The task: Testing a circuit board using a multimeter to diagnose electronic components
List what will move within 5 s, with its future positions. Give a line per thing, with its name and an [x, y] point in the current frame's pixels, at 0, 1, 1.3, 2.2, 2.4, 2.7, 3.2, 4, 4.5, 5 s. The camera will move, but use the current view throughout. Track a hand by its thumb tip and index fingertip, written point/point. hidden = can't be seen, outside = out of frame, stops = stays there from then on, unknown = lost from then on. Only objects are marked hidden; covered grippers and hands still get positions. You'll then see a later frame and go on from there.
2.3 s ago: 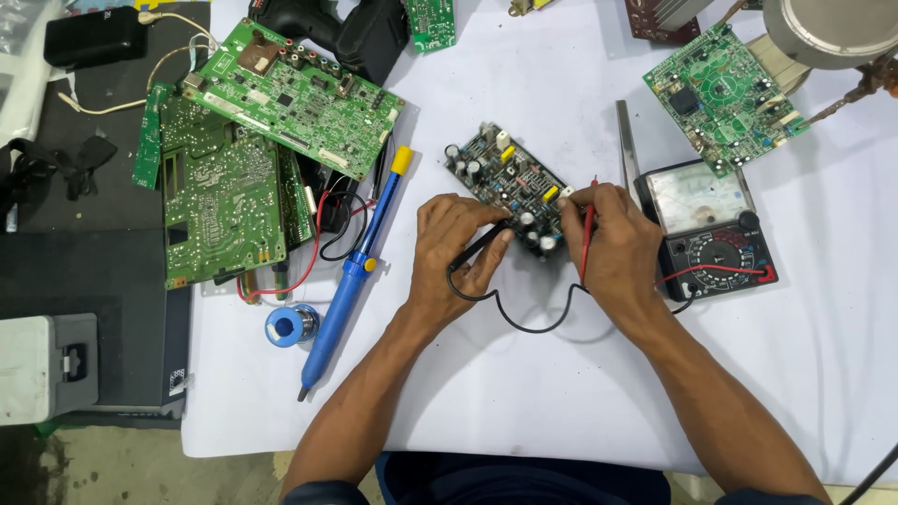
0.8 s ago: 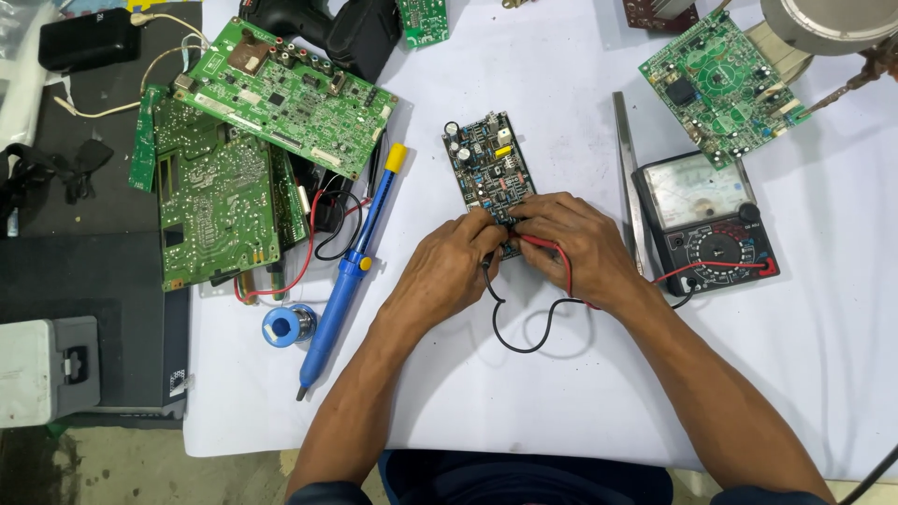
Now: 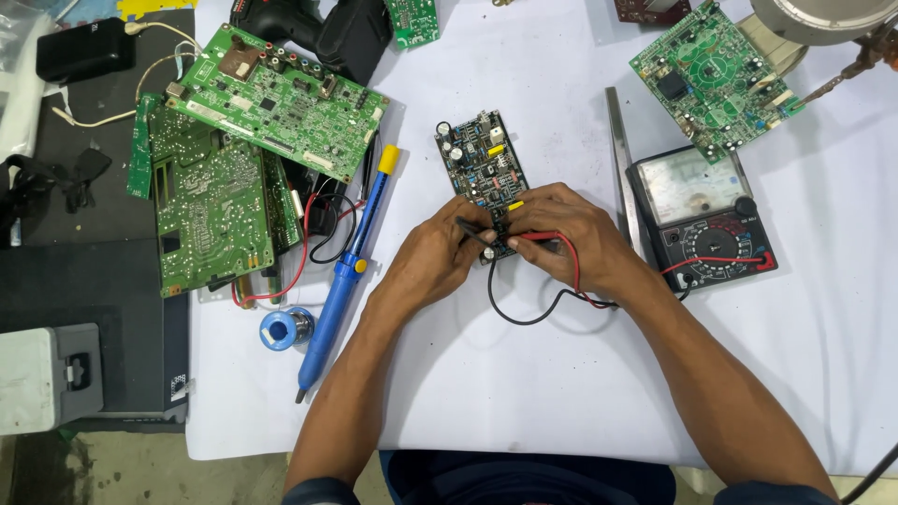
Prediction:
blue circuit board: [485, 184] [487, 182] [485, 182] [488, 185] [489, 186] [524, 172] [505, 155] [470, 181] stops
black multimeter probe: [474, 231] [491, 231] [479, 236] [412, 196] [435, 207] [437, 201] [415, 228] [438, 228] [440, 225] [430, 219]
red multimeter probe: [537, 236] [543, 233] [545, 242] [568, 194] [552, 204] [578, 191] [503, 227] [541, 232] [550, 234] [547, 225]
left hand: [488, 235]/[488, 228] [501, 237]/[501, 234] [505, 244]/[507, 239] [442, 189]/[445, 183] [460, 203]/[469, 200] [466, 191]/[486, 198] [451, 215]/[466, 205] [478, 233]/[480, 217] [479, 227]/[481, 214] [470, 218]/[473, 208]
right hand: [510, 243]/[508, 238] [512, 243]/[511, 237] [518, 253]/[516, 246] [529, 201]/[541, 178] [510, 236]/[537, 188] [538, 215]/[552, 180] [492, 238]/[477, 232] [513, 230]/[513, 223] [518, 242]/[514, 234] [513, 227]/[511, 228]

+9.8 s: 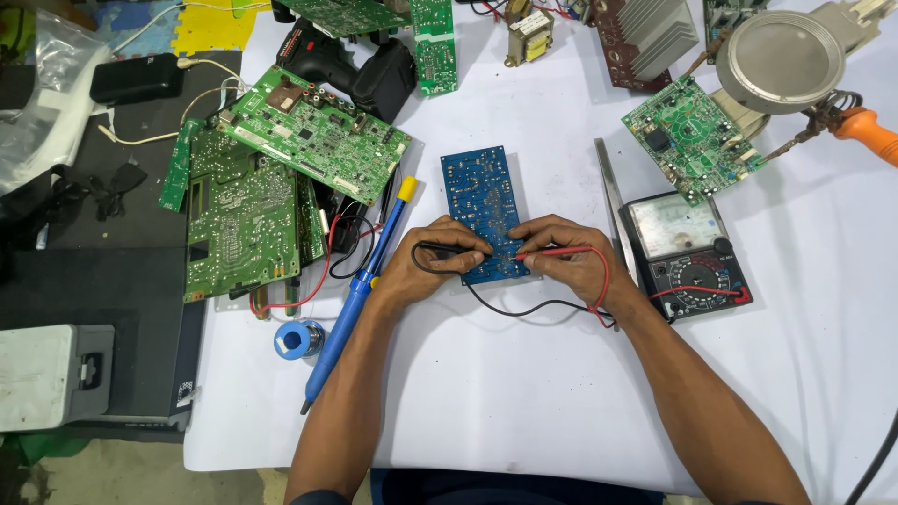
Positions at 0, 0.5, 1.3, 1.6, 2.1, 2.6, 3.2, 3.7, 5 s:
black multimeter probe: [448, 248] [448, 249] [446, 247] [431, 239] [435, 235] [441, 236] [448, 241] [450, 242] [440, 234]
red multimeter probe: [554, 252] [553, 250] [548, 253] [546, 253] [528, 255] [544, 253] [546, 245] [547, 247] [534, 241]
left hand: [486, 258]/[490, 248] [487, 259]/[491, 249] [485, 257]/[487, 249] [472, 245]/[474, 239] [474, 241]/[477, 235] [480, 238]/[482, 233] [487, 242]/[489, 238] [489, 242]/[491, 238] [476, 235]/[480, 231]
right hand: [523, 263]/[521, 257] [523, 260]/[518, 253] [520, 262]/[515, 254] [518, 259]/[510, 249] [501, 257]/[500, 248] [509, 258]/[508, 250] [516, 246]/[514, 238] [518, 248]/[515, 240] [510, 242]/[507, 232]

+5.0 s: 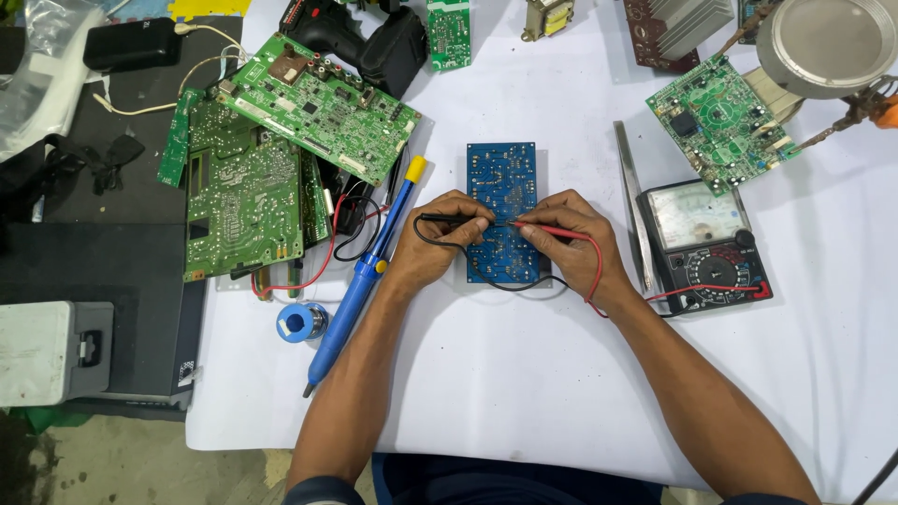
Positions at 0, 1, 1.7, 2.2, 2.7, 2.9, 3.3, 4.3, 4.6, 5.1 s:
red multimeter probe: [549, 229] [554, 224] [564, 233] [560, 236] [559, 239] [558, 235] [562, 233] [581, 233] [568, 236] [571, 239]
left hand: [488, 220]/[492, 217] [492, 215]/[494, 208] [498, 240]/[501, 228] [495, 227]/[498, 221] [498, 232]/[500, 224] stops
right hand: [523, 229]/[520, 219] [530, 220]/[531, 211] [532, 234]/[529, 229] [533, 238]/[529, 231] [528, 242]/[524, 235] [531, 240]/[527, 232] [535, 236]/[533, 229] [549, 232]/[549, 232] [539, 237]/[538, 233] [539, 239]/[538, 241]

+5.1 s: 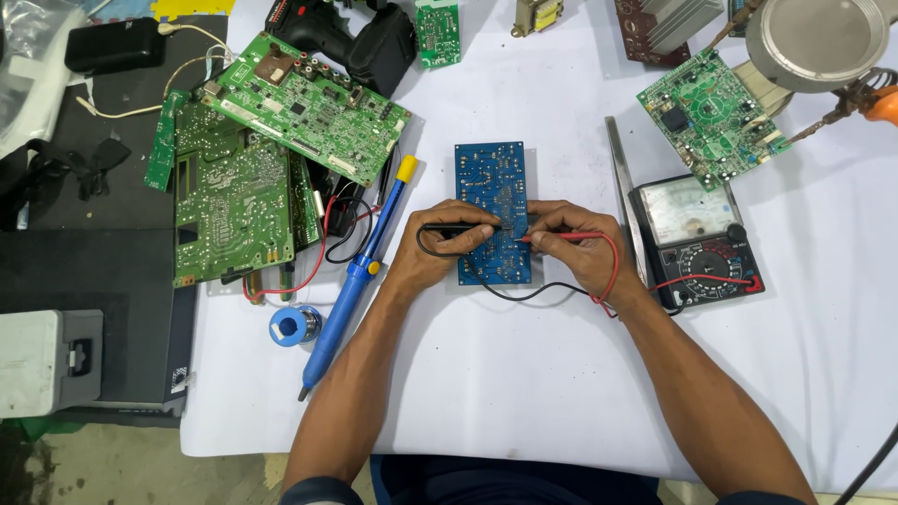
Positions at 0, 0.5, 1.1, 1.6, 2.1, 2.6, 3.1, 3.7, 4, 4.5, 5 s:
blue circuit board: [492, 212] [492, 213] [492, 221] [491, 223] [494, 225] [494, 228] [492, 232] [493, 236] stops
red multimeter probe: [564, 237] [563, 236] [563, 230] [558, 231] [555, 227] [554, 223] [552, 221] [552, 220] [556, 218] [564, 219] [565, 223]
right hand: [532, 238]/[531, 240] [530, 236]/[528, 240] [534, 228]/[529, 227] [528, 231]/[525, 228] [526, 226]/[524, 221] [524, 221]/[521, 213] [524, 218]/[520, 211] [523, 218]/[520, 212] [528, 213]/[523, 208] [533, 213]/[530, 212] [534, 217]/[532, 216]

